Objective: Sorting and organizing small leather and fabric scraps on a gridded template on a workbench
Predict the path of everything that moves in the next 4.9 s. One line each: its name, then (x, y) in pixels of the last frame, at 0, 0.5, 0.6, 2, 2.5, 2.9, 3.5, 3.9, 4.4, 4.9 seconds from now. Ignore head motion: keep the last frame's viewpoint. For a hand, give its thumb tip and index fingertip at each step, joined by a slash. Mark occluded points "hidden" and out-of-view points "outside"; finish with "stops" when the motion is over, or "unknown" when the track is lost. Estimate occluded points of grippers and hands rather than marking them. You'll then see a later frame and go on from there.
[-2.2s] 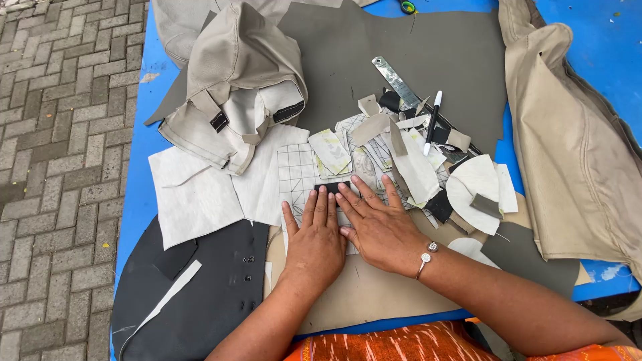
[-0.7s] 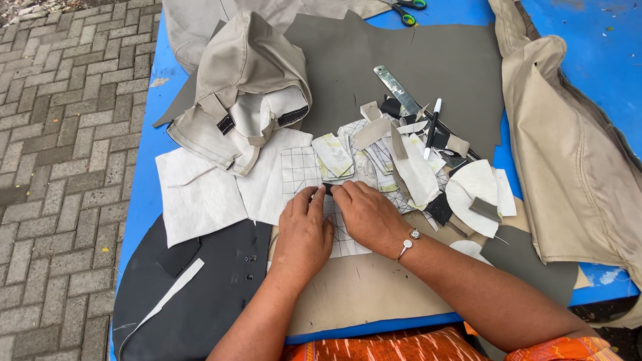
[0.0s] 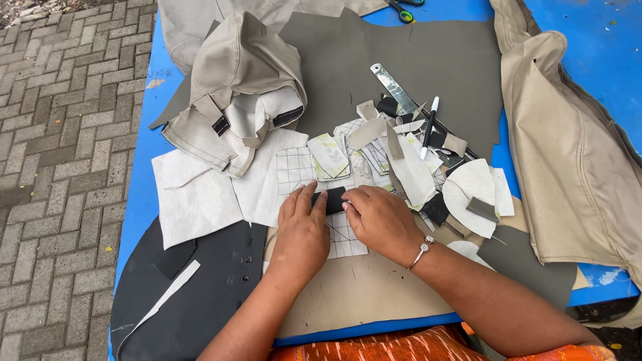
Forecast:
left hand: (321, 223)/(324, 195) (341, 239)/(330, 211) (341, 241)/(330, 211) (331, 208)/(319, 178) (325, 212)/(317, 208) (322, 206)/(316, 200) (322, 211)/(312, 191) (328, 217)/(326, 210) stops
right hand: (346, 204)/(344, 197) (348, 221)/(338, 208) (349, 221)/(336, 205) (328, 194)/(330, 195) (342, 208)/(338, 198) (344, 203)/(342, 200) (336, 203)/(333, 188) (333, 198)/(331, 184) (337, 209)/(330, 199) (347, 222)/(335, 206)

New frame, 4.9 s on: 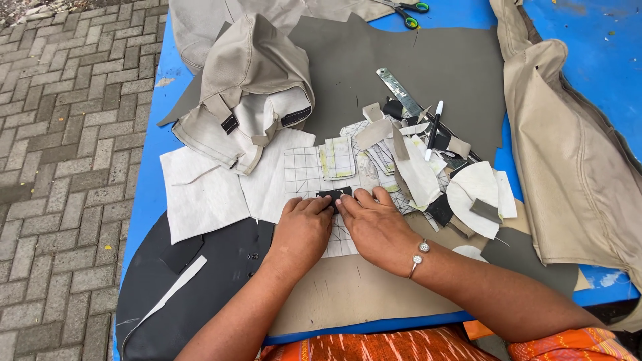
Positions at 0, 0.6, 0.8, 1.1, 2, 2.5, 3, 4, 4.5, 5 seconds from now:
black leather scrap: (334, 195) (338, 197) (339, 196) (340, 196) (339, 196) (338, 198) (333, 201) (290, 171) stops
black leather scrap with white backing: hidden hidden hidden hidden (335, 158) (335, 158) (335, 158) (344, 195) (342, 197) (334, 191)
left hand: (331, 217)/(332, 210) (330, 214)/(330, 205) (330, 213)/(329, 204) (330, 214)/(330, 206) (331, 215)/(330, 205) (334, 211)/(329, 196) (328, 207)/(325, 193) (333, 223)/(343, 210) (339, 228)/(341, 206) (342, 228)/(340, 208)
right hand: (353, 220)/(342, 204) (350, 180)/(349, 170) (350, 175)/(348, 171) (350, 172)/(348, 171) (352, 173)/(351, 172) (351, 172)/(352, 173) (349, 195)/(343, 188) (352, 193)/(346, 184) (350, 194)/(348, 186) (347, 211)/(340, 198)

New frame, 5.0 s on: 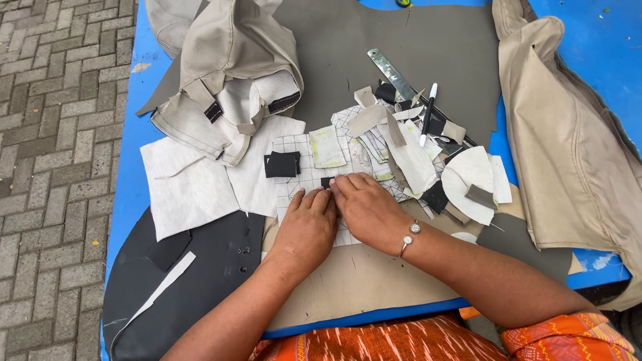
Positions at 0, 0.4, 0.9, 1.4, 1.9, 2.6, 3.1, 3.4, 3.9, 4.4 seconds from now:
black leather scrap with white backing: (328, 183) (336, 186) (335, 190) (340, 186) (334, 192) (294, 179) stops
black leather scrap with white backing: (327, 147) (327, 147) (327, 147) (327, 147) (327, 147) (334, 183) (328, 183) (327, 182) (324, 179) (330, 179)
left hand: (337, 219)/(335, 199) (337, 221)/(335, 199) (340, 213)/(337, 196) (336, 207)/(335, 197) (327, 202)/(329, 197) (321, 211)/(322, 194) (327, 214)/(328, 193) (329, 210)/(330, 192) (331, 209)/(330, 192) (326, 203)/(328, 192)
right hand: (341, 202)/(334, 189) (354, 213)/(346, 199) (346, 200)/(337, 192) (351, 206)/(345, 202) (358, 179)/(337, 170) (348, 186)/(345, 187) (345, 183)/(339, 181) (347, 189)/(337, 188) (344, 201)/(329, 186) (355, 204)/(334, 192)

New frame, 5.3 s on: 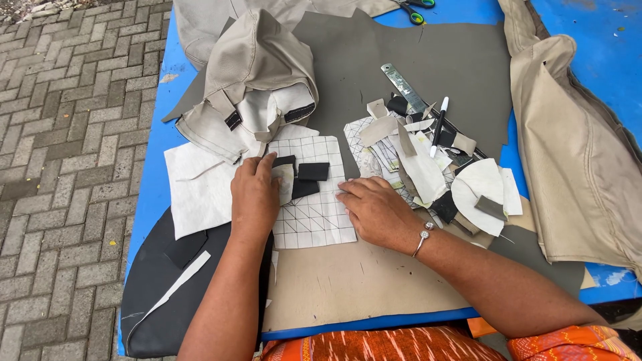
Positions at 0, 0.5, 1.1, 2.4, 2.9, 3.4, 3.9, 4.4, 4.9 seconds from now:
black scrap with yellow-stained white backing: (283, 183) (332, 200) (338, 189) (331, 184) (339, 185) (312, 179) stops
small beige leather strip with white backing: (378, 129) (378, 129) (378, 129) (378, 129) (378, 129) (351, 143) (319, 179) (340, 190) (339, 191)
left hand: (277, 180)/(272, 154) (320, 185)/(318, 166) (326, 198)/(334, 186) (336, 214)/(335, 199) (330, 198)/(332, 193) (327, 188)/(319, 168) (315, 184)/(317, 174) (322, 181)/(332, 172) (334, 192)/(334, 182)
right hand: (348, 210)/(340, 198) (355, 223)/(332, 197) (346, 186)/(341, 178) (346, 197)/(336, 186) (382, 165)/(382, 146) (383, 173)/(366, 144) (344, 197)/(334, 193) (350, 185)/(347, 187) (351, 186)/(351, 188)

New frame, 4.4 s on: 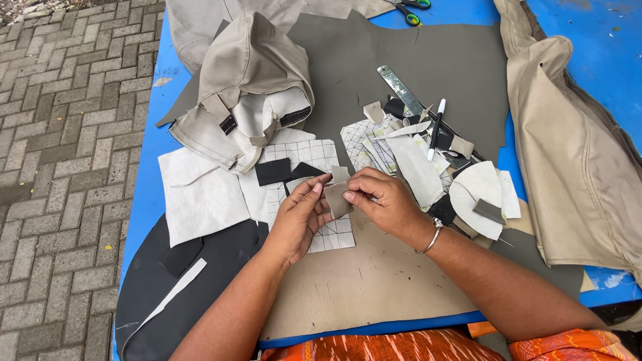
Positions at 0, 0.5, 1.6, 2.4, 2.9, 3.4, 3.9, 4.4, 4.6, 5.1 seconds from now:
black scrap with yellow-stained white backing: (296, 186) (296, 186) (296, 186) (296, 186) (296, 186) (296, 186) (323, 208) (334, 194) (340, 201) (341, 198)
small beige leather strip with white backing: (338, 195) (337, 196) (356, 210) (352, 204) (315, 165) (308, 174) (299, 171) stops
left hand: (319, 186)/(330, 176) (332, 197)/(332, 187) (353, 217)/(350, 218) (347, 210)/(343, 214) (294, 177)/(302, 164) (302, 203)/(290, 162) (310, 204)/(298, 168) (321, 196)/(315, 177) (322, 195)/(322, 183) (328, 200)/(328, 195)
right hand: (347, 190)/(345, 192) (349, 191)/(349, 193) (353, 183)/(354, 194) (354, 186)/(352, 193) (394, 167)/(402, 143) (391, 168)/(391, 153) (340, 222)/(332, 198) (338, 209)/(337, 206) (342, 198)/(337, 186) (344, 198)/(342, 180)

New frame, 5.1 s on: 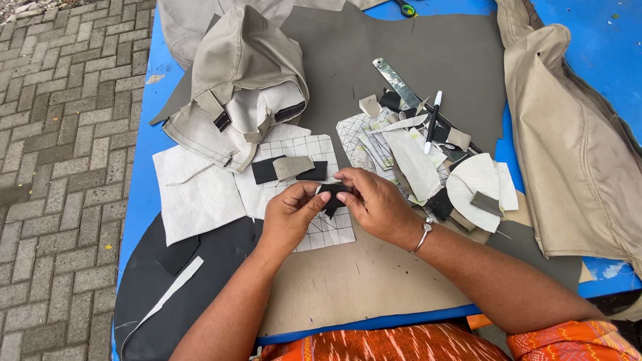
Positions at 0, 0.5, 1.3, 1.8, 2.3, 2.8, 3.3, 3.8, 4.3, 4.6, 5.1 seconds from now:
black scrap with yellow-stained white backing: (333, 193) (331, 197) (310, 185) (308, 181) (300, 177) stops
wide tapered beige leather piece with white backing: (413, 163) (413, 163) (395, 142) (404, 171) (348, 179) (368, 204) (338, 190) (326, 188) (339, 187) (339, 191) (347, 197)
left hand: (323, 195)/(324, 190) (335, 198)/(330, 191) (306, 185)/(295, 168) (310, 185)/(306, 170) (348, 184)/(341, 169) (320, 176)/(340, 169) (330, 181)/(329, 160) (312, 167)/(316, 163) (319, 173)/(335, 168) (325, 179)/(332, 177) (354, 203)/(344, 197)
right hand: (339, 193)/(337, 175) (341, 193)/(342, 193) (391, 157)/(400, 132) (406, 148)/(399, 141) (365, 165)/(359, 136) (354, 193)/(355, 177) (358, 181)/(349, 179) (337, 217)/(333, 213) (352, 181)/(365, 195) (351, 183)/(364, 196) (355, 179)/(356, 184)

